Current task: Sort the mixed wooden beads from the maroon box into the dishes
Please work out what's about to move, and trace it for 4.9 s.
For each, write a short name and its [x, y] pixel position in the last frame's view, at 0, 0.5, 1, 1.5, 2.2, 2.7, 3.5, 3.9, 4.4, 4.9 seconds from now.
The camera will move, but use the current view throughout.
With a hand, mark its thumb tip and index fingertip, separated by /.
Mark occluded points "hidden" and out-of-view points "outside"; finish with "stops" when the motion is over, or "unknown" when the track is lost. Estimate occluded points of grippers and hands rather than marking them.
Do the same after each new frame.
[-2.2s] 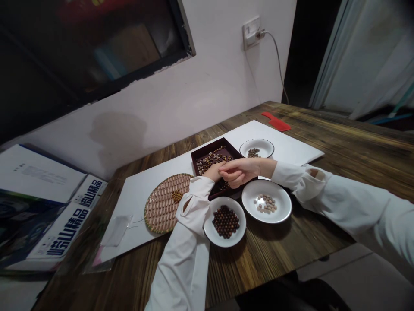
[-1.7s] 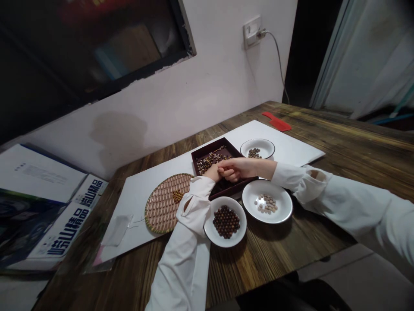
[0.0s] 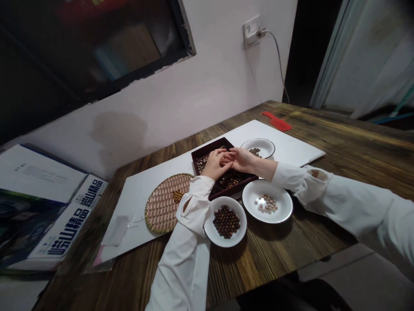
left hand: [230, 163]/[230, 159] [231, 163]/[231, 163] [229, 162]/[229, 162] [225, 155]/[224, 156] [220, 153]/[220, 152] [214, 150]/[215, 149] [214, 149]/[214, 149] [212, 146]/[216, 148] [203, 144]/[216, 157] [188, 146]/[208, 157]
right hand: [228, 152]/[224, 149] [228, 152]/[223, 150] [227, 153]/[224, 151] [226, 156]/[224, 154] [223, 159]/[221, 159] stops

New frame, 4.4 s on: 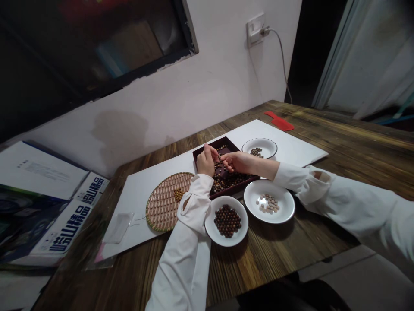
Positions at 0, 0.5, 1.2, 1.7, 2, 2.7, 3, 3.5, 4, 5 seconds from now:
left hand: [204, 143]/[217, 156] [190, 145]/[209, 156] [187, 151]/[194, 157] [181, 160]/[186, 161] [182, 161]/[183, 162] [192, 160]/[184, 160] [193, 160]/[184, 160] [194, 160]/[184, 159] [184, 158]/[185, 157] [184, 160]/[180, 158]

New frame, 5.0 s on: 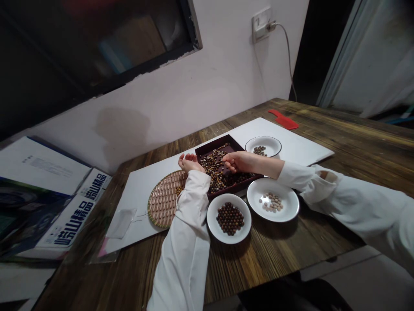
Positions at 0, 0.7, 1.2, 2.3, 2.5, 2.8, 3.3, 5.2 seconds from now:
left hand: [186, 157]/[182, 155] [181, 158]/[180, 154] [182, 156]/[179, 152] [181, 156]/[176, 152] [182, 155]/[175, 152] [182, 154]/[175, 150] [181, 156]/[171, 150] unknown
right hand: [224, 160]/[224, 161] [225, 161]/[224, 161] [224, 160]/[224, 161] [224, 161]/[224, 161] [224, 161]/[224, 161] [225, 161]/[224, 162] [225, 162]/[223, 163] [223, 181]/[220, 187]

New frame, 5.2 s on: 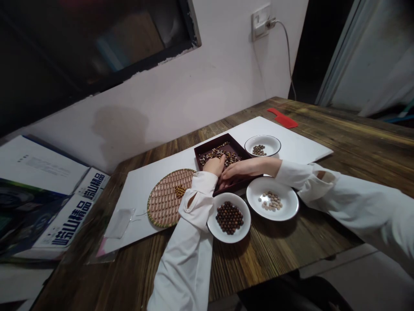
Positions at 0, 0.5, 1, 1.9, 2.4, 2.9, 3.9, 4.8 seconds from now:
right hand: [222, 180]/[219, 186] [229, 188]/[223, 190] [226, 182]/[218, 181] [226, 181]/[215, 178] [226, 180]/[214, 179] [224, 178]/[215, 178] [225, 180]/[223, 182] [220, 170]/[233, 173]

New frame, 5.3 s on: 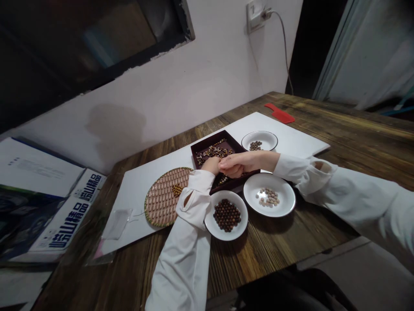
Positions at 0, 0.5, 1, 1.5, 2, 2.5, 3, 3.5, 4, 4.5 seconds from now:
right hand: [221, 167]/[235, 166] [228, 162]/[236, 169] [234, 171]/[238, 171] [235, 170]/[238, 169] [237, 168]/[240, 169] [243, 166]/[246, 170] [244, 167]/[247, 171] [245, 168]/[245, 173] stops

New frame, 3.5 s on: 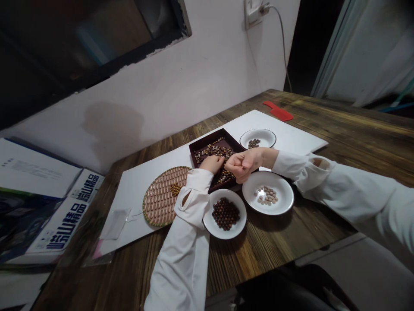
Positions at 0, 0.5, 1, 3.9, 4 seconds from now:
right hand: [243, 166]/[243, 171] [244, 168]/[242, 171] [244, 169]/[243, 173] [219, 161]/[233, 165] [222, 168]/[233, 169]

